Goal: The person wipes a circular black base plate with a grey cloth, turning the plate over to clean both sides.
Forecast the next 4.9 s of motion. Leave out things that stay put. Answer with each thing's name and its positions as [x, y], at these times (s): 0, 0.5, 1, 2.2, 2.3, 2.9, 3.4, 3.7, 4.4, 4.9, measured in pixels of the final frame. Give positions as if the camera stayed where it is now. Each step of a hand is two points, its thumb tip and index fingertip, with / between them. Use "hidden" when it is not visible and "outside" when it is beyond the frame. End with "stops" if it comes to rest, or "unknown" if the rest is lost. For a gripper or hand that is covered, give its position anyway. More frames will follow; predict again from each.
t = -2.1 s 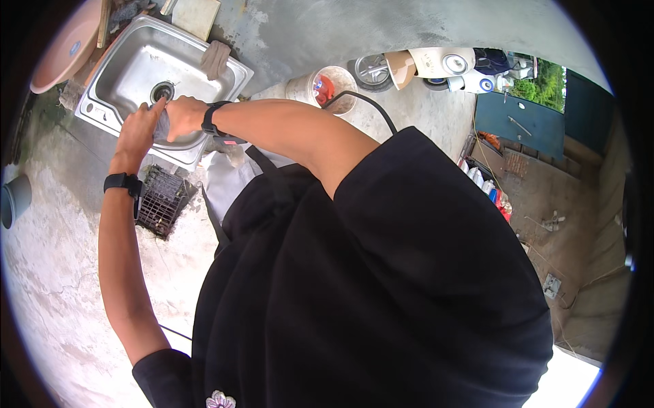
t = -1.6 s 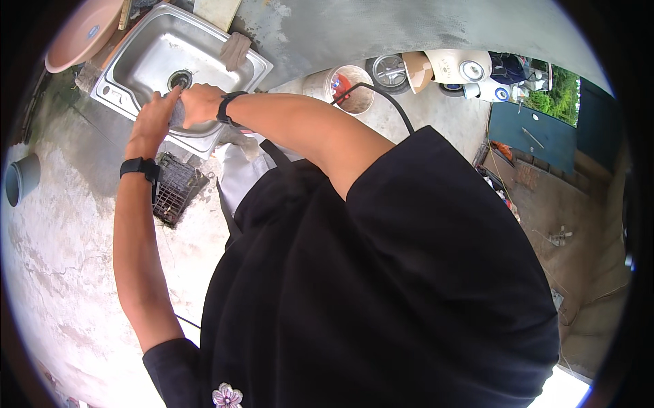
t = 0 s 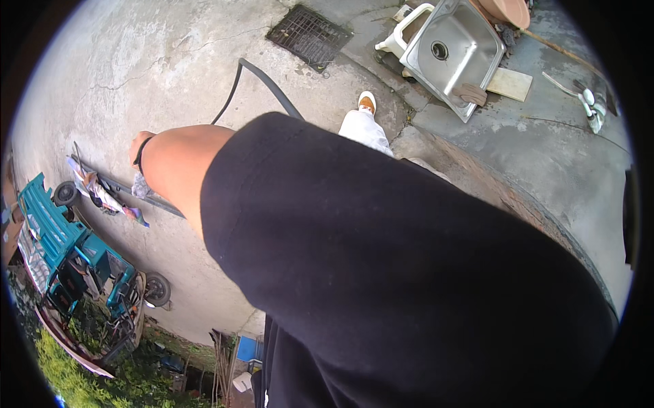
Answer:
grey cloth: [142, 186] [142, 118] [86, 112] [25, 141] [21, 153] [25, 222] [24, 239] [24, 242] stops
left hand: [270, 271]/[268, 264] [196, 271]/[198, 266] [122, 231]/[127, 228] [40, 177]/[41, 175] [41, 173]/[42, 170] [25, 223]/[28, 223] [24, 240]/[26, 242] [24, 241]/[27, 244] [27, 246]/[28, 246] [29, 246]/[32, 245]
right hand: [177, 182]/[172, 173] [178, 105]/[178, 99] [88, 106]/[89, 98] [24, 139]/[24, 134] [21, 152]/[21, 147] [23, 218]/[23, 216] [21, 235]/[25, 235] [23, 243]/[24, 243] [25, 239]/[27, 241] [26, 244]/[29, 243]

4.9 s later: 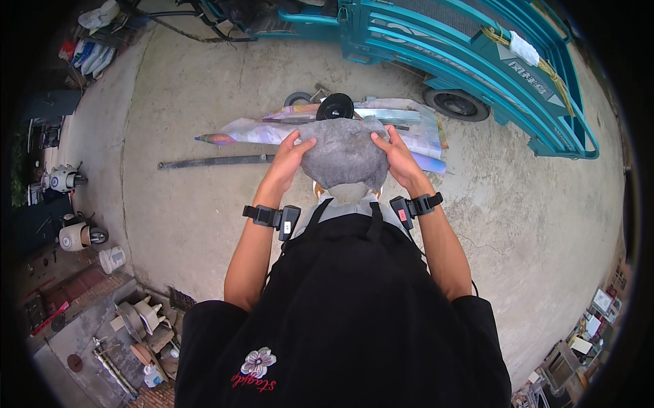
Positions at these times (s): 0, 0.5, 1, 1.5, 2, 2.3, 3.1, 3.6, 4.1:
grey cloth: [342, 153] [337, 148] [342, 141] [333, 145] [319, 131] [315, 146] [306, 134] [323, 132] [336, 117]
left hand: [320, 144]/[319, 135] [300, 152]/[293, 139] [293, 142]/[279, 128] [282, 152]/[267, 137] [269, 153]/[252, 133] [257, 150]/[242, 139] [253, 166]/[245, 150] [253, 119]/[252, 119] [321, 127]/[324, 109]
right hand: [376, 138]/[381, 129] [390, 139]/[391, 120] [412, 129]/[412, 121] [397, 135]/[393, 125] [388, 145]/[392, 125] [387, 138]/[391, 114] [385, 127]/[385, 108] [401, 84]/[401, 85] [353, 105]/[359, 90]

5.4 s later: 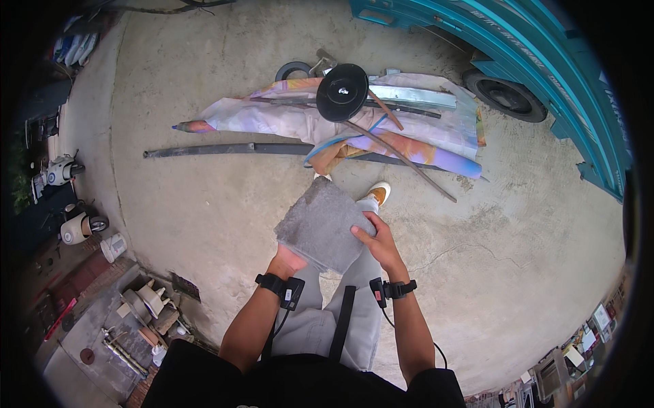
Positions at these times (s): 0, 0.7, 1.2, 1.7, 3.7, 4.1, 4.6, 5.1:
grey cloth: [325, 225] [290, 205] [259, 199] [264, 199] [355, 220] [373, 208] [387, 240] [393, 240]
round black base plate: [342, 92] [342, 92] [342, 92] [342, 92] [342, 92] [342, 92] [342, 92] [377, 211]
multicoloured fabric sheet with blue trim: [332, 125] [332, 125] [305, 126] [313, 137] stops
left hand: [298, 221]/[324, 218] [266, 207]/[284, 201] [243, 203]/[256, 197] [250, 201]/[262, 196] [345, 214]/[351, 216] [368, 201]/[373, 203] [379, 242]/[384, 234] [365, 223]/[366, 221]
right hand: [359, 237]/[362, 225] [342, 171]/[339, 173] [314, 168]/[320, 169] [322, 126]/[336, 123] [380, 229]/[382, 225] [377, 216]/[382, 210] [387, 245]/[392, 244] [394, 242]/[400, 241]

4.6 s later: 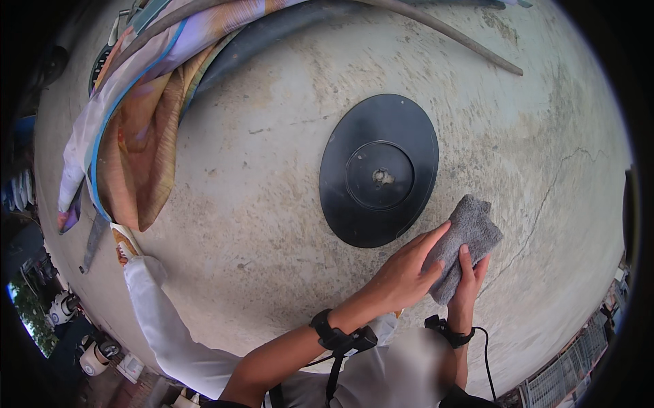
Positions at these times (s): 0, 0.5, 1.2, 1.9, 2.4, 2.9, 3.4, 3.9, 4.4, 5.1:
grey cloth: [465, 243] [481, 230] [461, 222] [398, 123] [399, 97] [418, 130] [430, 181] [440, 171] [438, 136] [441, 188]
left hand: [445, 271]/[447, 227] [356, 226]/[355, 215] [312, 147]/[302, 133] [383, 219]/[389, 178] [381, 211]/[382, 171] [387, 216]/[390, 174] [389, 217]/[394, 175] stops
right hand: [469, 258]/[480, 240] [490, 237]/[503, 218] [464, 233]/[478, 211] [425, 137]/[394, 113] [426, 118]/[400, 88] [440, 155]/[421, 119] [444, 214]/[433, 175] [449, 200]/[447, 162] [451, 163]/[444, 129] [460, 211]/[449, 175]

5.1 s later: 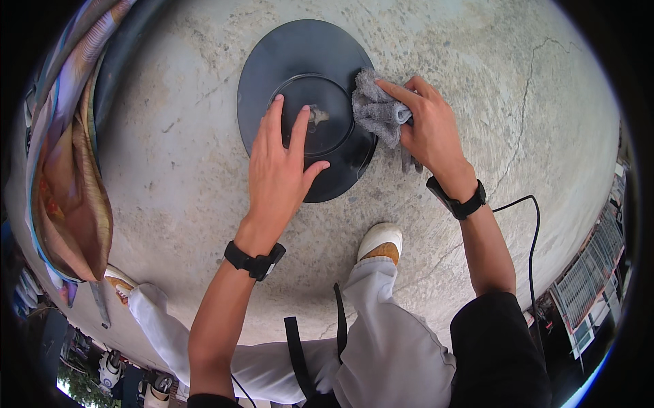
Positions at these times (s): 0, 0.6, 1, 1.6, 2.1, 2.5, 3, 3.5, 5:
grey cloth: [380, 109] [334, 188] [296, 199] [301, 200] [278, 201] [268, 186] [241, 112] [275, 56] [286, 162]
left hand: [325, 170]/[310, 116] [281, 162]/[293, 118] [265, 165]/[289, 120] [303, 233]/[284, 211] [323, 232]/[264, 216] [309, 227]/[271, 196] [257, 158]/[246, 110] [254, 89]/[293, 56] [310, 207]/[288, 170]
right hand: [418, 132]/[385, 90] [363, 218]/[337, 181] [323, 221]/[298, 190] [331, 225]/[315, 181] [330, 243]/[310, 201] [327, 154]/[330, 113] [343, 132]/[335, 92] [346, 129]/[339, 90] [357, 124]/[353, 89]

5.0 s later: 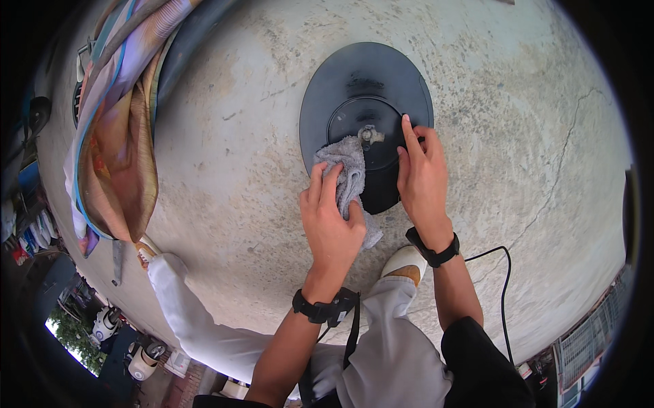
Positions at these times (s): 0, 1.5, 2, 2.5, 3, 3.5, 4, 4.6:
grey cloth: [342, 175] [372, 114] [333, 118] [308, 150] [300, 142] [304, 162] [332, 142] [356, 166]
left hand: [355, 218]/[343, 182] [330, 238]/[318, 204] [328, 239]/[314, 206] [331, 233]/[319, 203] [323, 213]/[295, 174] [322, 217]/[296, 176] [320, 222]/[301, 180] [322, 223]/[303, 180]
right hand: [407, 154]/[409, 123] [416, 125]/[373, 102] [361, 151]/[337, 109] [344, 168]/[314, 147] [330, 149]/[317, 141] [332, 162]/[322, 160] [360, 166]/[340, 141] [387, 172]/[375, 170]

